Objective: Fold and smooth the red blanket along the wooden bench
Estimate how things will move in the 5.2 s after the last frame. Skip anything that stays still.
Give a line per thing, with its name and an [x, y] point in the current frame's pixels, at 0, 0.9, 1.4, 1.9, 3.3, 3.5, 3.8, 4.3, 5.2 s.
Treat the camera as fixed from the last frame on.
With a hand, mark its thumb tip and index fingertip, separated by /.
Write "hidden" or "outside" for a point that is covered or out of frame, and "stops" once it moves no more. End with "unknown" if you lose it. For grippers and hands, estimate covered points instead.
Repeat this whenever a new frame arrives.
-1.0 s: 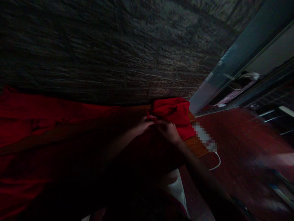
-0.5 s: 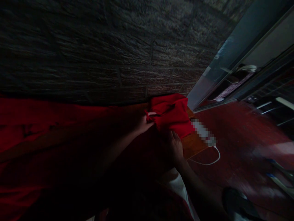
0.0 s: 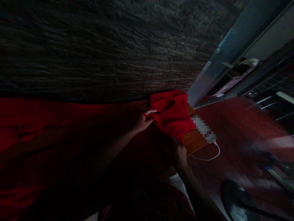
red blanket: [166, 124] [167, 122] [167, 122] [166, 123] [169, 120] [170, 119] stops
left hand: [154, 118]/[158, 112] [153, 117]/[155, 115] [152, 117]/[153, 115] [151, 114]/[152, 115] [156, 115]/[151, 118] [159, 116]/[155, 118] [160, 115]/[157, 117] [156, 117]/[152, 119] [157, 119]/[156, 119]

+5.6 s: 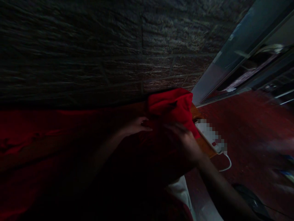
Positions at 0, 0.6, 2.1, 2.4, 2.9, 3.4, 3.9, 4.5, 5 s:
left hand: [154, 129]/[153, 124] [149, 125]/[149, 121] [149, 122]/[147, 123] [150, 123]/[148, 124] [149, 122]/[146, 122] [163, 115]/[161, 114] [166, 113]/[163, 109] [183, 106]/[181, 105] [188, 105]/[189, 102]
right hand: [167, 134]/[161, 127] [176, 107]/[175, 106] [178, 106]/[178, 105] [182, 107]/[181, 106] [190, 131]/[191, 125] [198, 140]/[200, 129] [191, 135]/[191, 127] [195, 132]/[191, 127] [193, 131]/[190, 126]

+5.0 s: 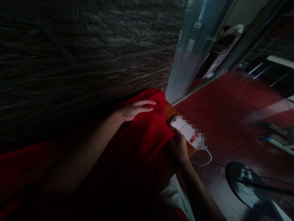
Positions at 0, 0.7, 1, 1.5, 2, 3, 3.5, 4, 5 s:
left hand: [153, 110]/[157, 105] [155, 108]/[158, 101] [155, 109]/[159, 101] [152, 104]/[155, 100] [149, 100]/[150, 109] [152, 102]/[153, 102] [156, 107]/[156, 100] [155, 108]/[157, 108] [150, 114]/[151, 105]
right hand: [168, 135]/[165, 130] [167, 138]/[164, 138] [167, 130]/[162, 128] [157, 126]/[149, 122] [169, 123]/[161, 118] [166, 124]/[161, 120] [170, 124]/[162, 120] [153, 137]/[151, 128] [144, 165]/[142, 157]

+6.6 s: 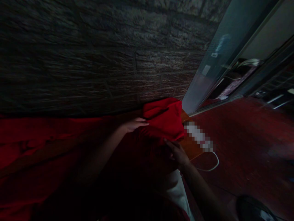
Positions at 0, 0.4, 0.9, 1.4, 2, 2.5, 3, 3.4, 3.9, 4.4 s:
left hand: [151, 124]/[150, 123] [149, 127]/[149, 124] [145, 130]/[144, 129] [140, 129]/[136, 128] [143, 127]/[143, 126] [142, 130]/[142, 130] [137, 126]/[137, 128] [137, 132]/[138, 131] [145, 132]/[147, 134] [146, 134]/[149, 137]
right hand: [164, 139]/[168, 152] [157, 146]/[162, 161] [154, 152]/[159, 163] [154, 167]/[152, 173] [152, 148]/[151, 143] [155, 143]/[153, 145] [153, 144]/[151, 145] [152, 151]/[154, 147] [157, 148]/[153, 148] [155, 146]/[151, 143]

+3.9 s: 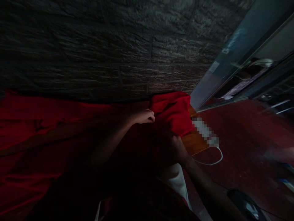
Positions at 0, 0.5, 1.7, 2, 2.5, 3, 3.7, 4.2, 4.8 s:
left hand: [153, 123]/[154, 124] [154, 125]/[157, 128] [168, 138]/[170, 121] [169, 146]/[172, 124] [172, 146]/[174, 127] [169, 146]/[174, 126] [169, 141]/[173, 131] [160, 119]/[157, 118] [157, 118]/[156, 116]
right hand: [164, 138]/[161, 138] [164, 136]/[160, 133] [181, 135]/[176, 125] [188, 130]/[183, 121] [190, 129]/[187, 120] [188, 129]/[183, 119] [192, 129]/[187, 117] [187, 128]/[188, 117] [194, 127]/[191, 130]

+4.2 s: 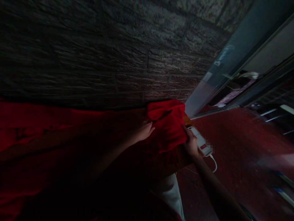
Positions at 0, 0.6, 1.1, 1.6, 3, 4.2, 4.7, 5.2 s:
right hand: [182, 137]/[182, 126] [189, 137]/[186, 139] [177, 131]/[172, 129] [179, 128]/[173, 128] [183, 126]/[179, 123] [175, 131]/[172, 127] [192, 125]/[184, 125] [189, 124]/[184, 120]

